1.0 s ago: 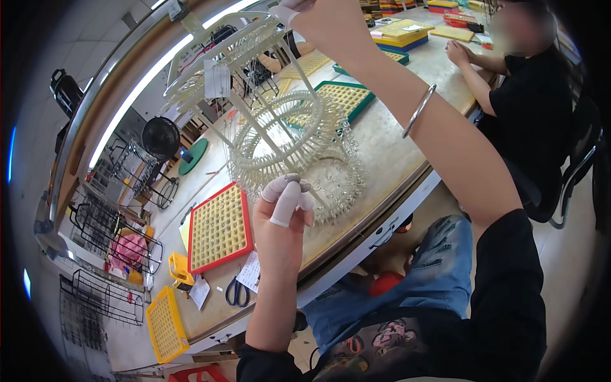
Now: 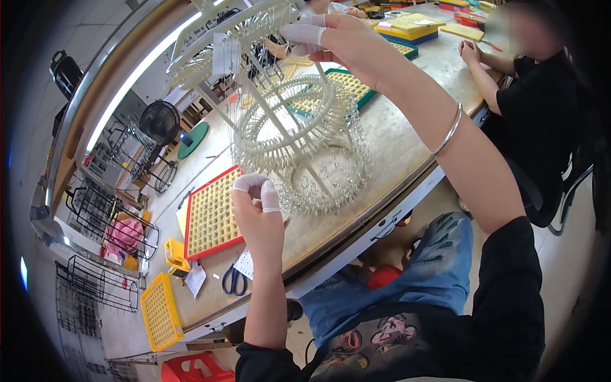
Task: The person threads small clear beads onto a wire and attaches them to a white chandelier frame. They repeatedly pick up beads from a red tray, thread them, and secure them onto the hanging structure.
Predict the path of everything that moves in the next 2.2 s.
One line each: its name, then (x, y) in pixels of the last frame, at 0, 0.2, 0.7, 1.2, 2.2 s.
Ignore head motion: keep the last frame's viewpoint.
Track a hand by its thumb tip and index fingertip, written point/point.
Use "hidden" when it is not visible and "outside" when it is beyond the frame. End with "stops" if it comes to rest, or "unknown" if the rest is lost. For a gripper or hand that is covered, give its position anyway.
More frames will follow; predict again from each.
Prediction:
white tiered chandelier frame: (289, 113) (287, 112) (288, 120) (289, 130) (281, 121)
left hand: (266, 184)/(264, 182) (268, 180)/(267, 178) (259, 176)/(258, 174) (257, 175)/(255, 173) (261, 232)/(257, 225)
right hand: (293, 35)/(289, 38) (293, 28)/(290, 37) (274, 91)/(267, 98) (272, 134)/(270, 141) (275, 112)/(274, 105)

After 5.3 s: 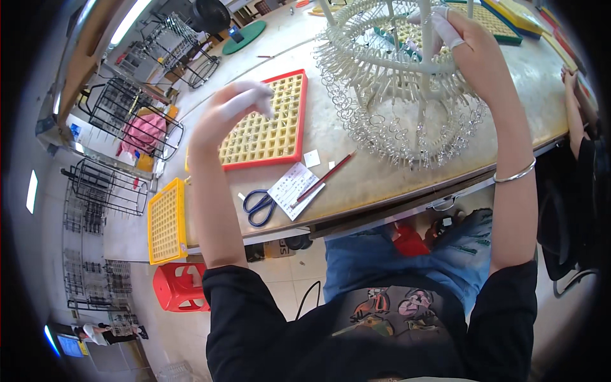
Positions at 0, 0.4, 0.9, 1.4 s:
white tiered chandelier frame: (396, 62) (412, 59) (417, 63) (417, 63)
small clear bead: hidden hidden (253, 96) (412, 218)
left hand: (265, 105)/(270, 105) (282, 124)/(280, 119) (237, 95)/(241, 98) (398, 219)/(392, 208)
right hand: (435, 24)/(428, 22) (439, 19)/(435, 25) (548, 113)/(533, 88) (420, 259)/(410, 233)

